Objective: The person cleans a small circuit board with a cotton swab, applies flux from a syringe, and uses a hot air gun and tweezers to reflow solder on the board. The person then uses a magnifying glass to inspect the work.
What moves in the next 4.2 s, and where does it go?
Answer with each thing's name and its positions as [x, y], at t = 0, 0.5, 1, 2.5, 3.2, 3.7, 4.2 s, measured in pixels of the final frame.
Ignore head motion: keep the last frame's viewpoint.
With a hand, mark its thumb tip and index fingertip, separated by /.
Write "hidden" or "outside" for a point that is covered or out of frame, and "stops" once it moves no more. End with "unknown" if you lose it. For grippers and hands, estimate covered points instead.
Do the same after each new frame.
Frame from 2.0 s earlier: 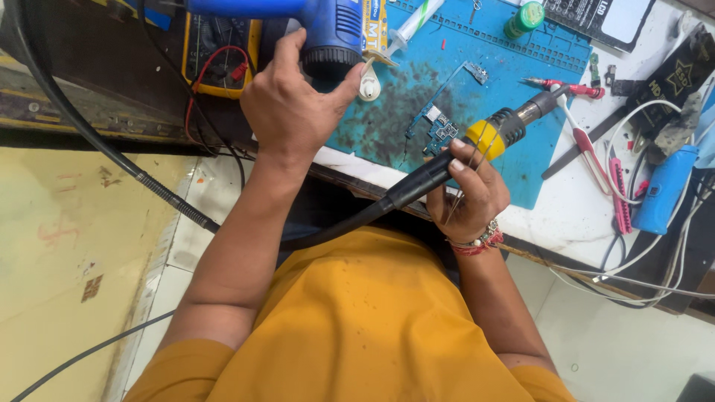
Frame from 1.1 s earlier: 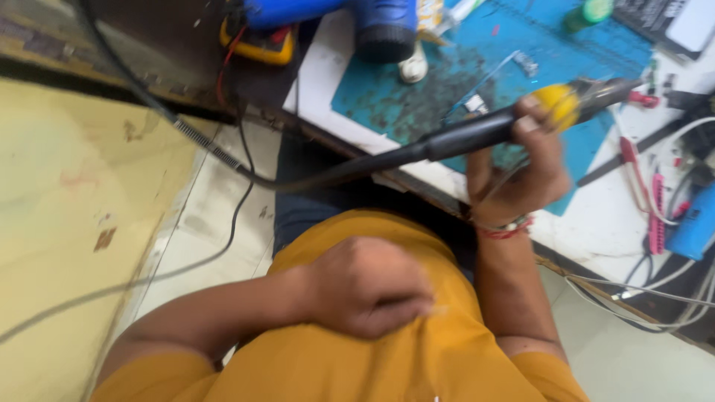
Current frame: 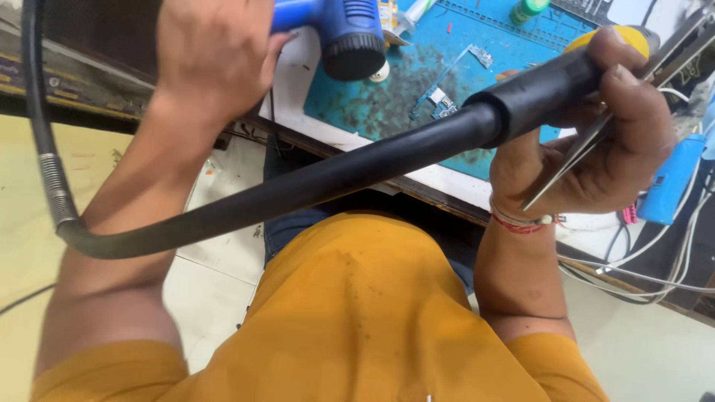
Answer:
blue heat gun: [341, 25] [300, 236] [196, 297] [200, 215] [292, 118] hidden hidden
yellow and black hot air gun with hose: [581, 69] [528, 80] [497, 67] [459, 92] [421, 28] [419, 2] outside
metal tweezers: [598, 132] [557, 116] [507, 109] [443, 121] [522, 117] [489, 93] [486, 78]
small blue circuit board: [442, 105] [442, 105] [442, 105] [442, 105] [442, 105] [446, 89] [442, 79]
left hand: [281, 42]/[259, 10] [231, 254]/[227, 212] [166, 318]/[156, 305] [198, 234]/[191, 230] [365, 18]/[357, 15] outside/[446, 1] outside
right hand: [510, 104]/[621, 86] [464, 111]/[546, 103] [434, 101]/[485, 93] [410, 123]/[429, 103] [450, 115]/[493, 94] [450, 100]/[483, 69] [443, 94]/[482, 57]

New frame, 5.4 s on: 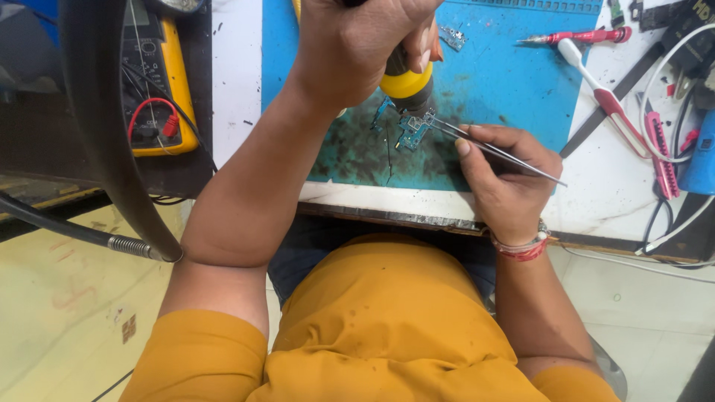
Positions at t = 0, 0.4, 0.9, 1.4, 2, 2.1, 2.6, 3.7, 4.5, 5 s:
metal tweezers: [494, 151] [492, 151] [507, 144] [492, 153] [496, 157] [491, 161] [487, 154] stops
left hand: [426, 2]/[449, 12] [428, 15]/[435, 37] [437, 19]/[433, 36] [435, 13]/[433, 35] [430, 5]/[445, 24] [435, 9]/[433, 34] [442, 16]/[433, 38] outside/[409, 40] stops
right hand: [465, 142]/[474, 132] [463, 142]/[473, 131] [480, 130]/[494, 122] [465, 140]/[475, 133] [468, 145]/[480, 137] [465, 148]/[476, 140] [460, 144]/[472, 136] stops

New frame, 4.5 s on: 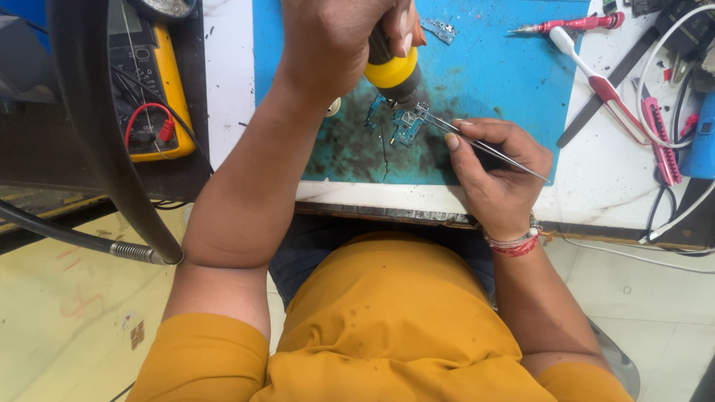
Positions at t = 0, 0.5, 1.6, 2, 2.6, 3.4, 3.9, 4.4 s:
left hand: outside/[397, 30] outside/[398, 30] outside/[406, 32] [416, 2]/[409, 29] [421, 3]/[409, 32] [426, 6]/[411, 29] unknown

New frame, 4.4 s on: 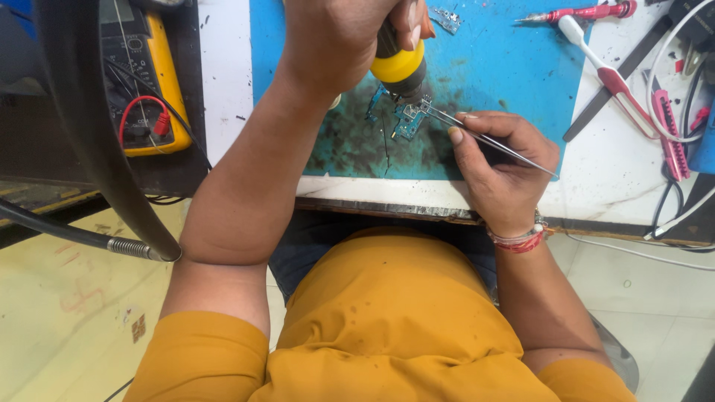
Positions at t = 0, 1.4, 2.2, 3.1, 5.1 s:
left hand: outside/[411, 24] [416, 1]/[411, 26] [422, 10]/[412, 29] stops

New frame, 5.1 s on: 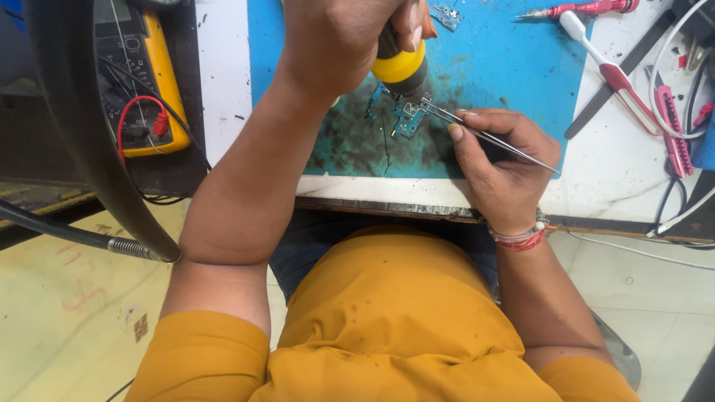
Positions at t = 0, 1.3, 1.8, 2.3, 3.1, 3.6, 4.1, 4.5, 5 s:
yellow and black hot air gun with hose: [399, 63] [400, 62] [398, 62] [380, 55] [330, 140] [377, 179] [384, 182] [387, 183] [390, 183]
metal tweezers: hidden [488, 135] [488, 136] [505, 135] [545, 128] [537, 103] stops
tiny black chip: hidden hidden hidden hidden [468, 86] [518, 74] stops
left hand: [420, 3]/[411, 28] [429, 5]/[416, 27] [421, 2]/[413, 25] outside/[373, 9] [208, 167]/[260, 158] [255, 252]/[324, 203] [266, 244]/[330, 202] [267, 239]/[332, 200] [271, 235]/[334, 200]

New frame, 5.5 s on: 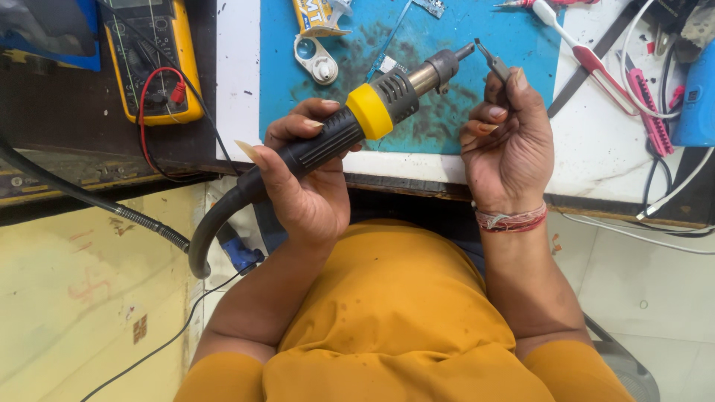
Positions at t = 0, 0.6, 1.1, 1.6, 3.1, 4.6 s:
yellow and black hot air gun with hose: [362, 116] [38, 124] [16, 196] outside hidden hidden
metal tweezers: [497, 66] [510, 85] [502, 86] [501, 85] [492, 85] [500, 91]
tiny black chip: [477, 40] [443, 62] [436, 65] [434, 65] [424, 63] [426, 68]
left hand: [252, 155]/[312, 137] outside/[70, 157] outside/[36, 164] outside/[1, 83] [352, 131]/[325, 95] unknown
right hand: [525, 79]/[517, 76] [478, 79]/[490, 71] [471, 83]/[484, 72] [470, 81]/[489, 71] [462, 82]/[478, 71] [470, 86]/[483, 69]

